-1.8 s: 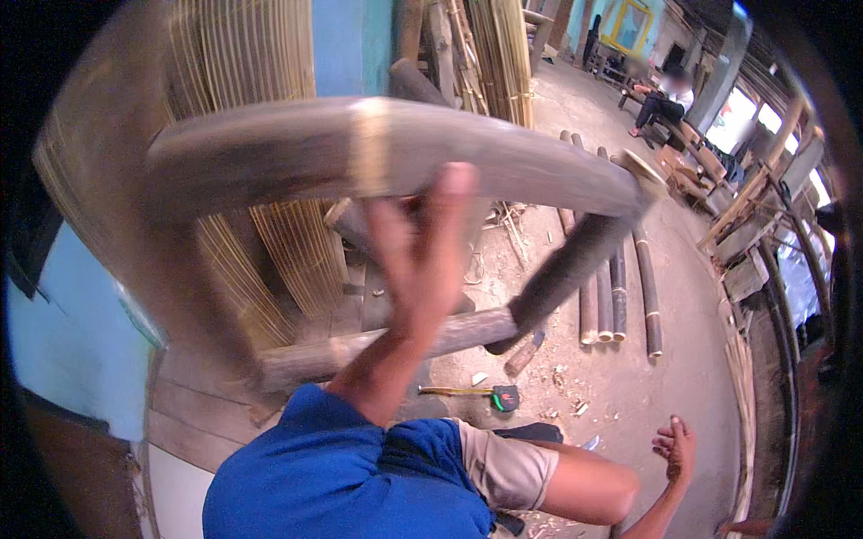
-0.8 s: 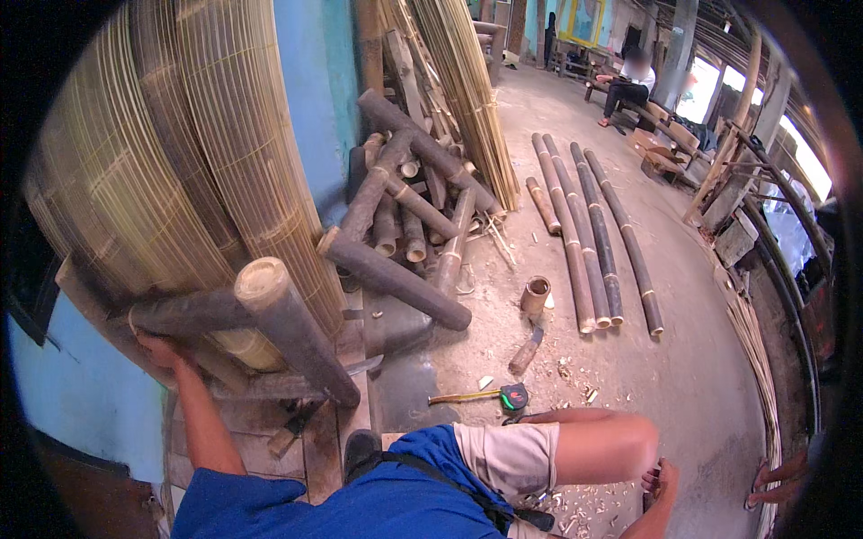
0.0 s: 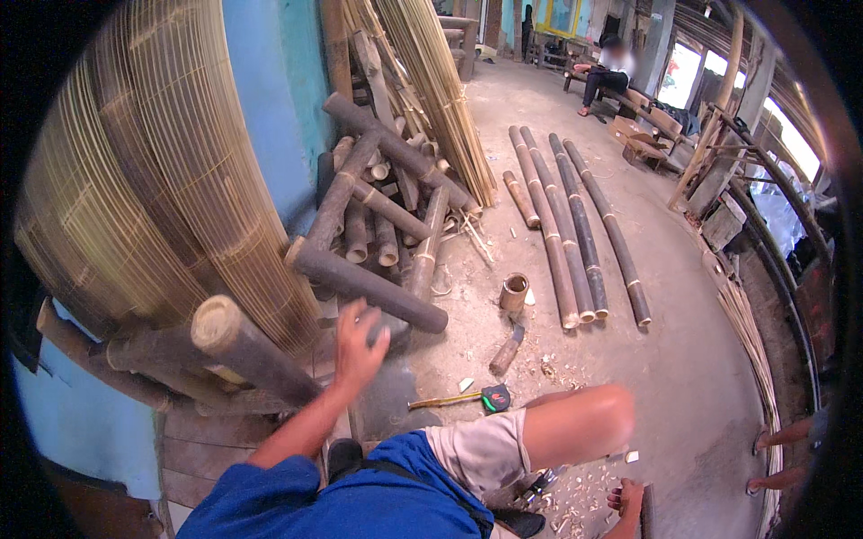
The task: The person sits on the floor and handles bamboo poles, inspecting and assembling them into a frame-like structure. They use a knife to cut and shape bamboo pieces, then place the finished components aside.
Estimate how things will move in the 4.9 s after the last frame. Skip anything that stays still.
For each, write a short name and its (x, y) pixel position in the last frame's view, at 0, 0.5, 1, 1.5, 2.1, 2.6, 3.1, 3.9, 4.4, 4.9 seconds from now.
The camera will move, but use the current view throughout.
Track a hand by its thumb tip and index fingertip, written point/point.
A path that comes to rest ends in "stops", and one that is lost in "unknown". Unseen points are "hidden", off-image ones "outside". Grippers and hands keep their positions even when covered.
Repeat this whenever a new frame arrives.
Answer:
bamboo frame: (189, 358) (189, 358) (187, 385) (186, 369) (191, 369) (178, 336) stops
bamboo frame with mortise holes: (384, 212) (384, 212) (384, 212) (384, 212) (384, 212) (384, 212) (395, 214) (426, 212) (460, 198) (479, 205)
left hand: (380, 337)/(372, 320) (418, 385)/(414, 375) (310, 406)/(295, 399) (309, 421)/(294, 403) (344, 420)/(326, 426) (368, 222)/(344, 201) (355, 224)/(338, 223) (410, 164)/(425, 186) (455, 170)/(465, 175) (488, 189)/(461, 182)
right hand: (624, 480)/(621, 483) (638, 452)/(633, 457) (623, 412)/(620, 415) (617, 443)/(613, 446) (608, 465)/(604, 471) (601, 478)/(599, 482) (608, 468)/(605, 470) (623, 460)/(621, 462) (634, 450)/(633, 451) (647, 416)/(649, 410)

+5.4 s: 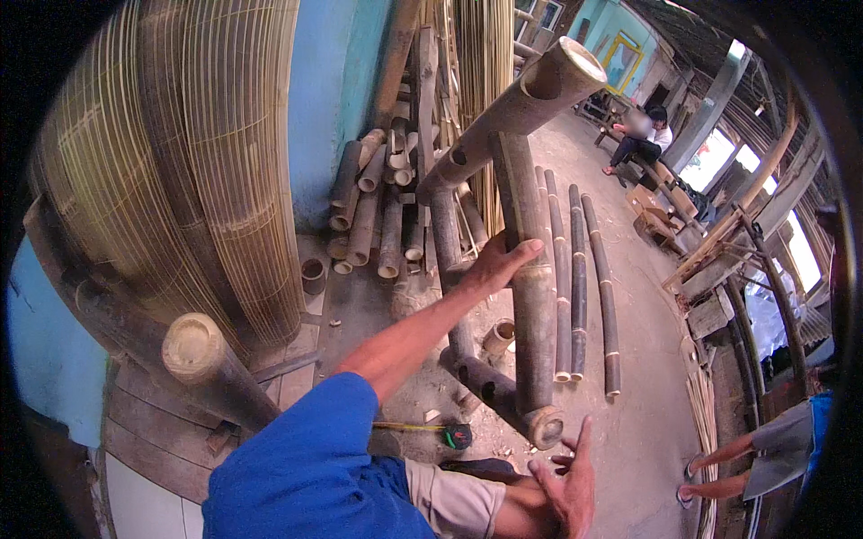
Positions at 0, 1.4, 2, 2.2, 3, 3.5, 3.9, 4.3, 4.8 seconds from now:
bamboo frame with mortise holes: (496, 256) (375, 356) (268, 401) (241, 417) (193, 423) (162, 402) (157, 393) (160, 383) (160, 383)
left hand: (538, 244)/(529, 239) (816, 252)/(658, 78) (36, 295)/(74, 196) (27, 304)/(44, 247) unknown
right hand: (538, 468)/(593, 422) (664, 415)/(637, 378) (558, 385)/(562, 341) (466, 404)/(483, 345) (333, 489)/(378, 403) (270, 478)/(263, 417) (265, 490)/(259, 421) (274, 494)/(262, 439) (311, 469)/(304, 430)

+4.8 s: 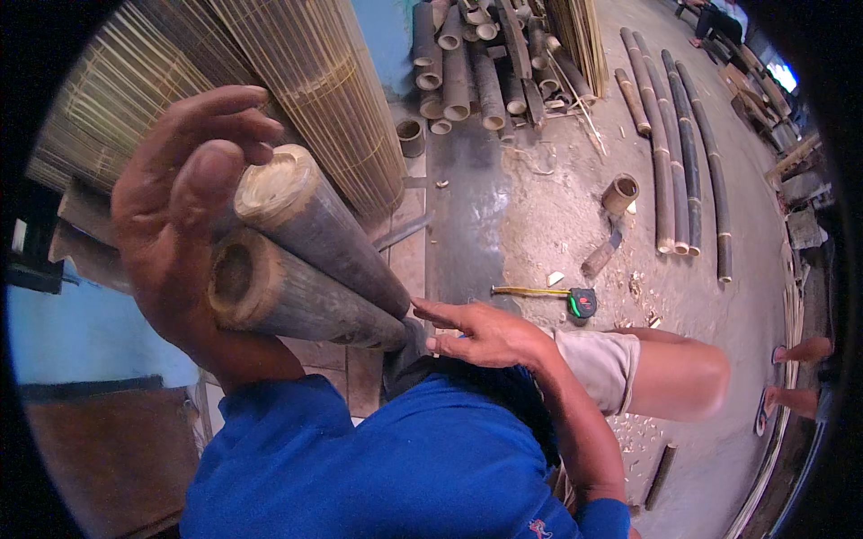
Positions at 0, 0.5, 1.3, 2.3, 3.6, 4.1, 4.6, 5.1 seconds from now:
left hand: (222, 149)/(249, 98) (134, 210)/(199, 36) (547, 225)/(535, 214) (491, 127)/(462, 123) (421, 108)/(432, 120) (484, 118)/(460, 129) (484, 113)/(482, 130) (493, 120)/(459, 127)
right hand: (433, 345)/(422, 299) (521, 337)/(514, 282) (748, 410)/(744, 380) (739, 452)/(739, 432) (732, 475)/(729, 457) (720, 483)/(721, 461) (718, 482)/(720, 462) (734, 461)/(732, 443)

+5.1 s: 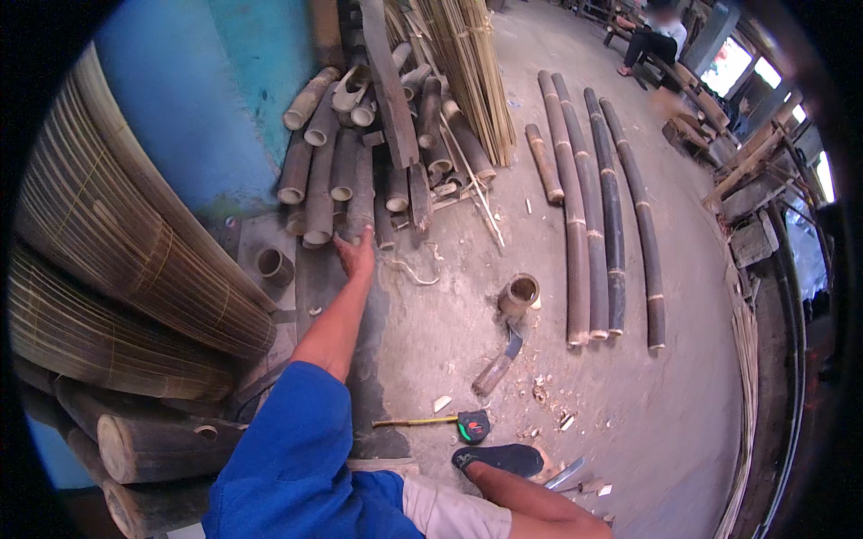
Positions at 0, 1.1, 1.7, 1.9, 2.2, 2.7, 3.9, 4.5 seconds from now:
left hand: (369, 225)/(338, 234) (378, 225)/(354, 232) (379, 231)/(356, 231) (379, 230)/(357, 230) (376, 230)/(355, 232) (353, 224)/(349, 234) (313, 188)/(308, 184) (297, 182)/(301, 182)

